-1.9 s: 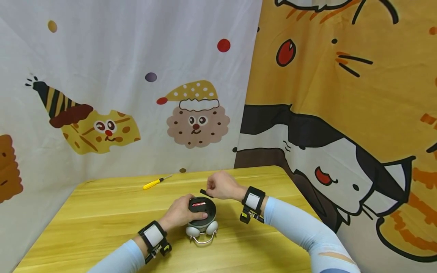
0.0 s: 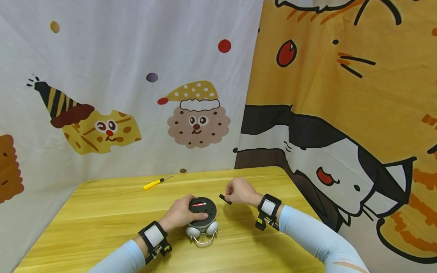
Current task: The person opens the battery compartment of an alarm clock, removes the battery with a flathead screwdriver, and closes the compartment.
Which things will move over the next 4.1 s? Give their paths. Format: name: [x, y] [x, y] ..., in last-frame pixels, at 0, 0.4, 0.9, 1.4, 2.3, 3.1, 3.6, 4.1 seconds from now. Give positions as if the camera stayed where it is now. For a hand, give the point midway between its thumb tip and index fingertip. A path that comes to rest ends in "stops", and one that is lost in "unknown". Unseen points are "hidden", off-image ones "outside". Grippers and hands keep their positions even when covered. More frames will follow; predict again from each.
small black battery cover: [225, 199] [229, 198] [235, 198] [241, 201] [246, 204] stops
right hand: [229, 199] [232, 198] [240, 198] [246, 201] [251, 205] [253, 206] [253, 204] [251, 203]

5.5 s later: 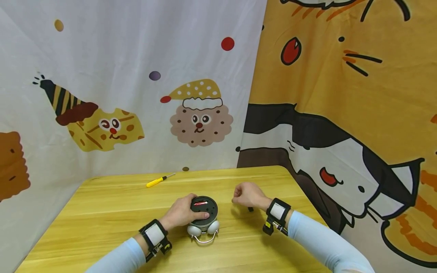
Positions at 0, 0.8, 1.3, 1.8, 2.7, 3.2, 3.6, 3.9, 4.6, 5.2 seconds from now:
left hand: [205, 208] [205, 209] [193, 196] [175, 186] [158, 185] [158, 185] [158, 186] [157, 186] [152, 184] [157, 181]
right hand: [237, 201] [219, 195] [220, 197] [218, 198] [219, 200] [218, 200] [219, 201] [220, 202] [221, 202] [218, 201]

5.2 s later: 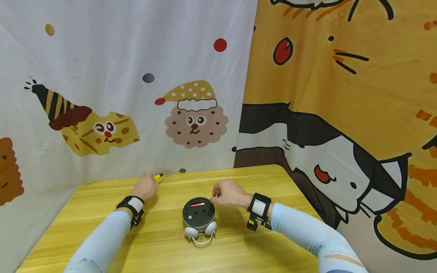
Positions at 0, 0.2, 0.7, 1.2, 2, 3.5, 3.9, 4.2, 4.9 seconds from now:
yellow-handled screwdriver: [158, 176] [163, 175] [175, 173] [189, 175] [204, 181] [211, 191] [213, 186] [218, 182] [227, 176]
left hand: [153, 183] [159, 181] [173, 176] [185, 177] [199, 184] [203, 197] [200, 202] [199, 206] [200, 206]
right hand: [215, 201] [212, 200] [208, 197] [205, 194] [202, 186] [206, 194] [211, 191] [213, 187] [222, 172]

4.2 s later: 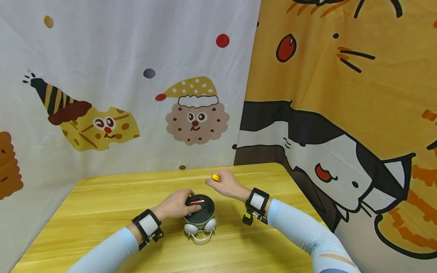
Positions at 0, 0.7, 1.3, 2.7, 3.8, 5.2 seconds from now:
yellow-handled screwdriver: [218, 180] [228, 174] [229, 174] [217, 183] [216, 186] [217, 188]
right hand: [214, 184] [223, 170] [228, 167] [217, 175] [215, 181] [225, 178]

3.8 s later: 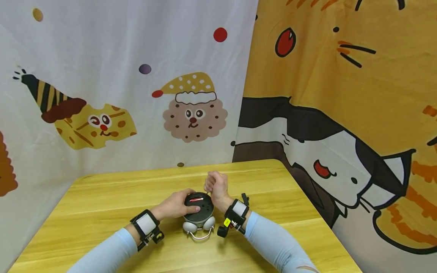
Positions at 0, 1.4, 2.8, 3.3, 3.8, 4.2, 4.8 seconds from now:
yellow-handled screwdriver: [214, 184] [216, 186] [217, 184] [222, 181] [228, 173] [232, 174] [237, 174]
right hand: [214, 179] [223, 176] [228, 174] [230, 170] [231, 165] [229, 169] [231, 173]

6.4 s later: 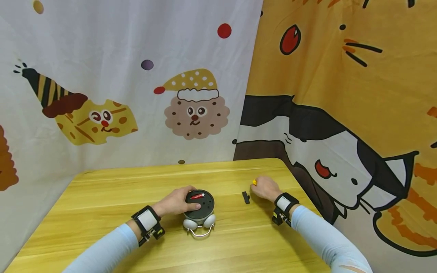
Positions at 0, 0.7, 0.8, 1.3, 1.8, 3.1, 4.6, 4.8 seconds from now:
right hand: [258, 189] [259, 192] [259, 192] [260, 190] [260, 190] [253, 181] [220, 192] [216, 195]

